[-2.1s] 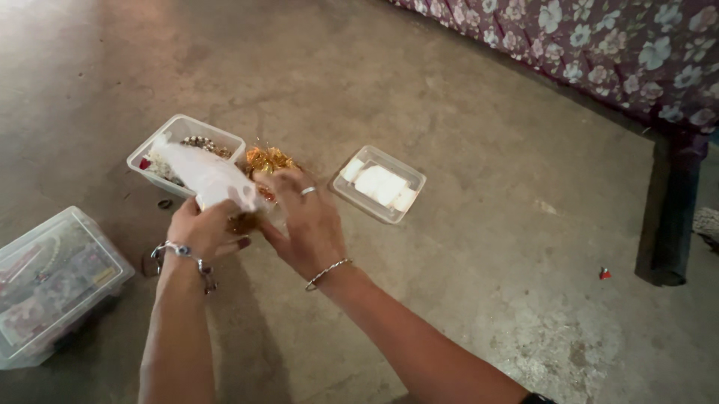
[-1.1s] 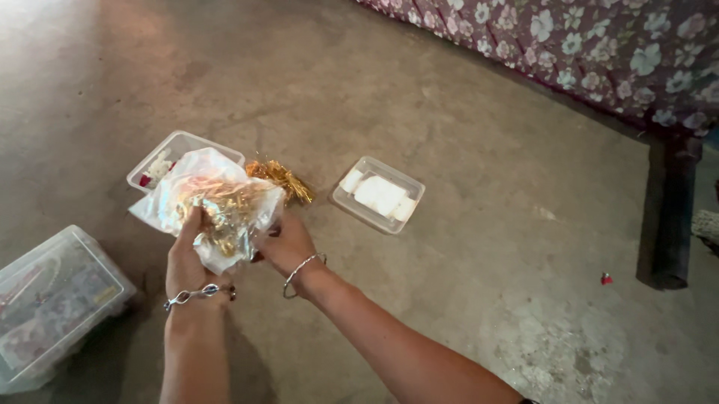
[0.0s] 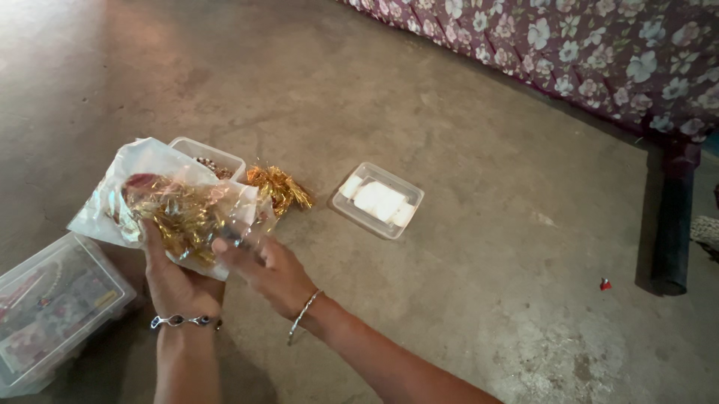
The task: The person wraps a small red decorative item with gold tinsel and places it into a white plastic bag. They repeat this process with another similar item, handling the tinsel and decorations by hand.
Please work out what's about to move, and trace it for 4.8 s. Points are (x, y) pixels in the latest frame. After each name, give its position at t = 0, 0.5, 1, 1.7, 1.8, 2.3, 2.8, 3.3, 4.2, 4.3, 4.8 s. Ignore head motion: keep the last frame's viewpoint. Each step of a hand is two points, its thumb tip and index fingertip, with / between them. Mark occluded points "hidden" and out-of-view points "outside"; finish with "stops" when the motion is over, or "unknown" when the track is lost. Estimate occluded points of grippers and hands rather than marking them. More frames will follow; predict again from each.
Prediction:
white and clear plastic bag: (178, 206) (191, 209) (198, 215) (187, 232) (181, 229) (200, 225) (232, 227) (231, 237) (248, 251) (248, 251) (203, 241)
bundled gold tinsel ornament with red piece: (178, 215) (188, 212) (184, 217) (171, 231) (171, 231) (191, 223) (212, 211) (206, 228) (212, 237) (213, 239) (187, 237)
left hand: (141, 222)/(169, 199) (161, 220)/(191, 202) (142, 226)/(197, 209) (119, 239)/(153, 206) (124, 246)/(154, 213) (145, 228)/(175, 197) (174, 199)/(215, 190) (173, 221)/(198, 203) (171, 218)/(221, 207) (177, 218)/(219, 204) (141, 227)/(172, 209)
right hand: (221, 250)/(230, 227) (242, 217)/(222, 205) (220, 243)/(225, 207) (178, 321)/(192, 236) (194, 296)/(208, 231) (215, 247)/(207, 216) (223, 246)/(221, 213) (207, 260)/(195, 220) (224, 274)/(202, 231) (221, 277)/(197, 229) (215, 277)/(206, 237)

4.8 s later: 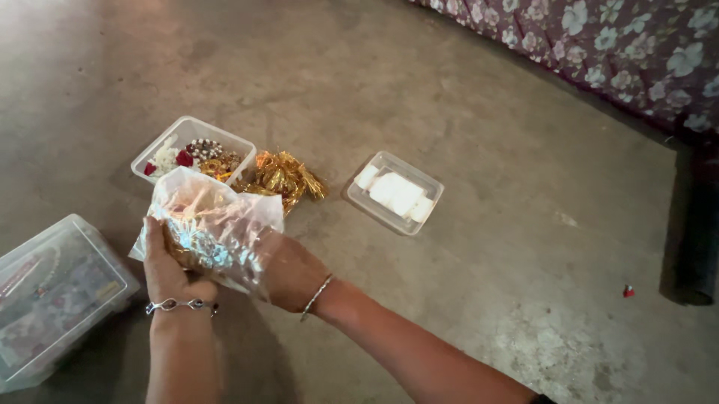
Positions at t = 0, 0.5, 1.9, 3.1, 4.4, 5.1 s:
white and clear plastic bag: (211, 231) (211, 232) (178, 227) (179, 236) (140, 374) (140, 374)
long gold tinsel tassel with red and gold oval piece: (283, 178) (283, 178) (283, 178) (283, 178) (283, 178) (253, 167)
left hand: (147, 215)/(179, 195) (187, 218)/(198, 204) (113, 228)/(152, 203) (169, 253)/(158, 250) (303, 197)/(295, 148) (275, 187)/(272, 183)
right hand: (224, 270)/(216, 228) (238, 275)/(234, 244) (253, 225)/(270, 213) (245, 265)/(251, 248) (308, 201)/(305, 154) (311, 207)/(297, 169)

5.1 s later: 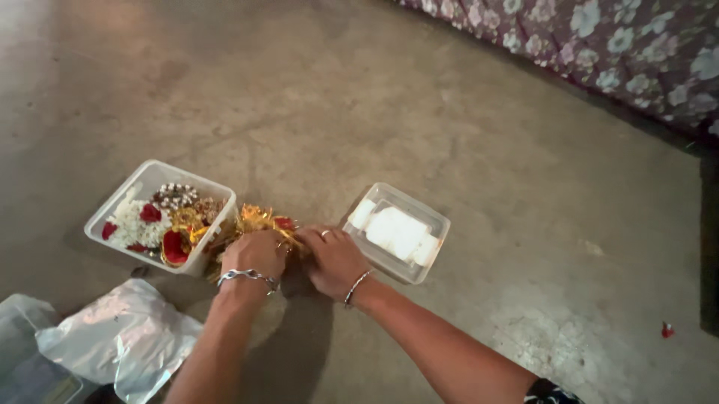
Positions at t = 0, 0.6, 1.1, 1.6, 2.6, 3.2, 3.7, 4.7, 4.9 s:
long gold tinsel tassel with red and gold oval piece: (261, 232) (279, 276) (260, 262) (242, 276) (230, 266) (234, 276) (239, 271) (199, 237) (204, 258)
left hand: (280, 247)/(278, 244) (272, 210)/(277, 218) (262, 250)/(243, 218) (236, 218)/(242, 217) (200, 222)/(198, 206) (234, 181)/(249, 192) (234, 188)/(228, 188) (137, 266)/(140, 257) (151, 247)/(143, 252)
right hand: (312, 264)/(299, 231) (269, 268)/(267, 238) (282, 213)/(286, 210) (269, 216)/(272, 212) (318, 181)/(322, 170) (266, 191)/(245, 177) (256, 204)/(272, 176) (363, 123)/(350, 126) (319, 153)/(316, 150)

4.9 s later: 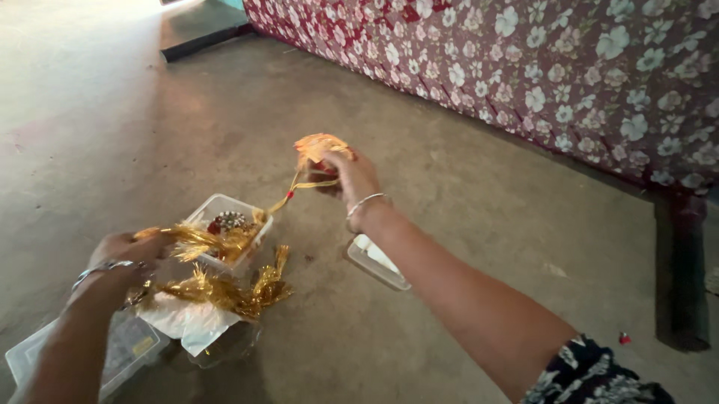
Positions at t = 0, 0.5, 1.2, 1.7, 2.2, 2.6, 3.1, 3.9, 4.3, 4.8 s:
long gold tinsel tassel with red and gold oval piece: (220, 240) (246, 220) (256, 215) (277, 196) (258, 141) (254, 193) (260, 201) (261, 210) (255, 206) (268, 150)
left hand: (165, 240)/(157, 245) (204, 148)/(220, 153) (251, 137)/(263, 142) (241, 194)/(233, 186) (148, 192)/(162, 204) (219, 158)/(210, 165) (237, 175)/(216, 151) (235, 165)/(238, 129) (225, 176)/(225, 173) (161, 264)/(167, 270)
right hand: (327, 153)/(324, 151) (313, 223)/(310, 233) (264, 147)/(251, 144) (293, 145)/(294, 137) (313, 113)/(311, 97) (255, 155)/(265, 139) (242, 166)/(259, 167) (235, 155)/(231, 156) (232, 157)/(236, 161) (294, 70)/(292, 76)

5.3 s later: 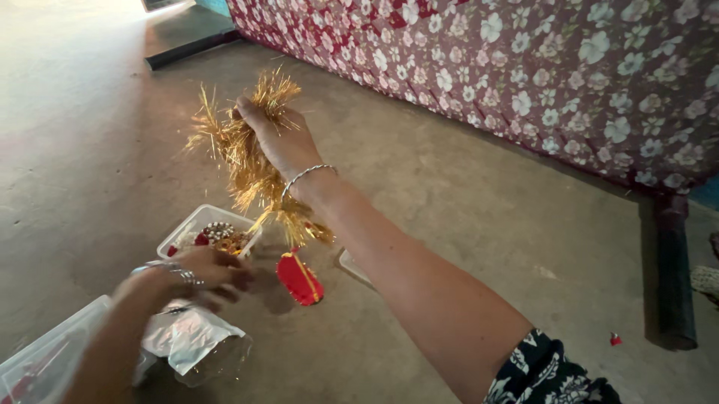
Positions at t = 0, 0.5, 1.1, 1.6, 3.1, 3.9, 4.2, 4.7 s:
long gold tinsel tassel with red and gold oval piece: (258, 168) (221, 173) (166, 250) (250, 273) (246, 267) stops
left hand: (243, 281)/(249, 278) (272, 229)/(264, 233) (238, 216)/(255, 230) (230, 203)/(248, 206) (246, 185)/(241, 190) (248, 193)/(252, 223) (258, 196)/(259, 207) (232, 197)/(233, 203)
right hand: (238, 102)/(243, 121) (218, 76)/(220, 101) (181, 221)/(188, 197) (298, 179)/(285, 213) (249, 217)/(268, 198) (273, 190)/(273, 190) (265, 204)/(266, 189) (268, 212)/(269, 215)

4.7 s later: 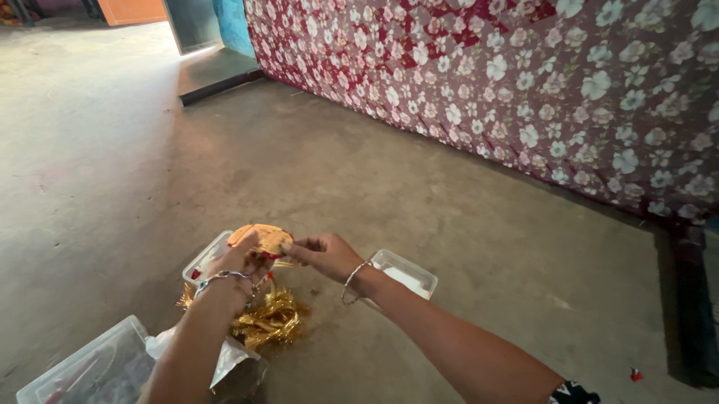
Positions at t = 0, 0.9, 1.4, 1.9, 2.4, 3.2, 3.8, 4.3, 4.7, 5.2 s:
left hand: (253, 236)/(253, 241) (284, 259)/(281, 266) (271, 241)/(275, 257) (254, 231)/(262, 237) (262, 228)/(263, 233) (262, 233)/(256, 248) (269, 223)/(258, 225) (266, 228)/(271, 237) (263, 221)/(271, 222) (237, 219)/(245, 235)
right hand: (287, 252)/(288, 253) (300, 258)/(298, 256) (309, 236)/(296, 232) (277, 277)/(270, 226) (285, 271)/(279, 225) (289, 255)/(293, 254) (287, 235)/(282, 237) (301, 222)/(298, 227) (310, 210)/(304, 214) (286, 230)/(285, 211)

